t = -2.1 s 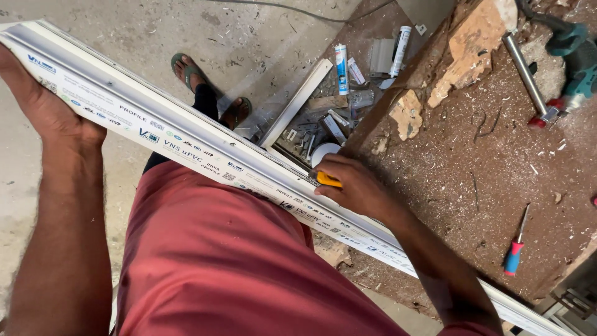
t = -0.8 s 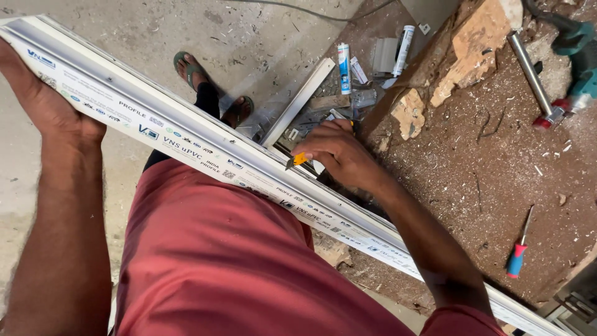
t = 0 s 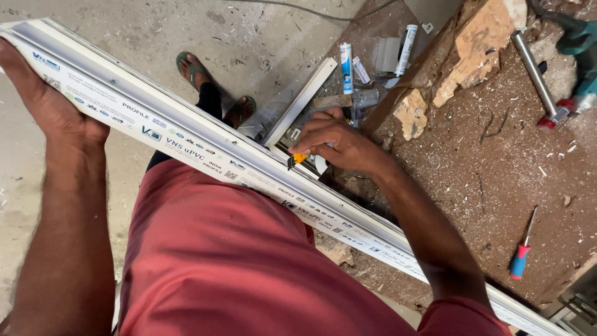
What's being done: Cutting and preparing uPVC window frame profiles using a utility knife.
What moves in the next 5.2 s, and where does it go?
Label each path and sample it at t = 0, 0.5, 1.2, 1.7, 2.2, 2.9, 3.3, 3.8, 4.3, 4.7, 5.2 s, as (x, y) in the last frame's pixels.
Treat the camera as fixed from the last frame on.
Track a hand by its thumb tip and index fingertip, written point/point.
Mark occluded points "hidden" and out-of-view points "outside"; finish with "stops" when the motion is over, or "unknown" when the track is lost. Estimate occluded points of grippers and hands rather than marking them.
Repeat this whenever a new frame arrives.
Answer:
long white uPVC profile with printed film: (282, 187) (284, 186) (284, 184) (286, 176) (283, 183) (269, 195) (387, 239) (365, 237) (339, 224) (299, 199) (276, 187)
yellow utility knife: (313, 147) (344, 148) (323, 159) (299, 140) (191, 57) (197, 1) (241, 117) (322, 217) (200, 243) (160, 271) (112, 253)
left hand: (8, 71)/(56, 35) (8, 68)/(57, 42) (8, 48)/(60, 32) (16, 25)/(51, 33) (20, 26)/(54, 35) (83, 43)/(35, 28) (180, 95)/(182, 81) (185, 114)/(176, 114) (97, 67)/(91, 75) (76, 54)/(81, 68) (79, 50)/(83, 59)
right hand: (307, 151)/(290, 152) (330, 172)/(316, 174) (305, 172)/(314, 154) (281, 156)/(285, 142) (169, 64)/(181, 64) outside (242, 99)/(233, 77) (323, 205)/(338, 190) (208, 240)/(217, 237) (164, 276)/(177, 265) (113, 261)/(148, 251)

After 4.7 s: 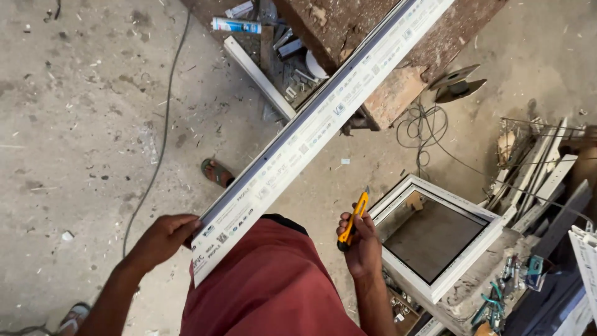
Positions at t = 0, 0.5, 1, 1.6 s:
long white uPVC profile with printed film: (334, 103) (317, 121) (295, 161) (295, 161)
yellow utility knife: (354, 219) (330, 243) (243, 255) (255, 198)
left hand: (198, 227)/(207, 228) (196, 224)/(202, 225) (169, 242)/(161, 245) (187, 179)/(195, 180)
right hand: (358, 218)/(354, 208) (336, 244)/(338, 224) (238, 262)/(265, 237) (247, 213)/(271, 191)

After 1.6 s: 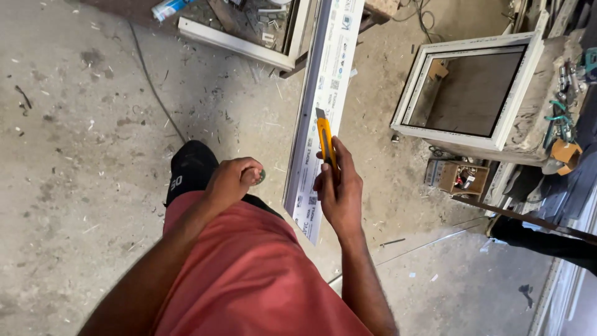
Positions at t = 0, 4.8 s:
yellow utility knife: (327, 149) (346, 46)
right hand: (328, 164)/(337, 135) (336, 63)/(344, 41)

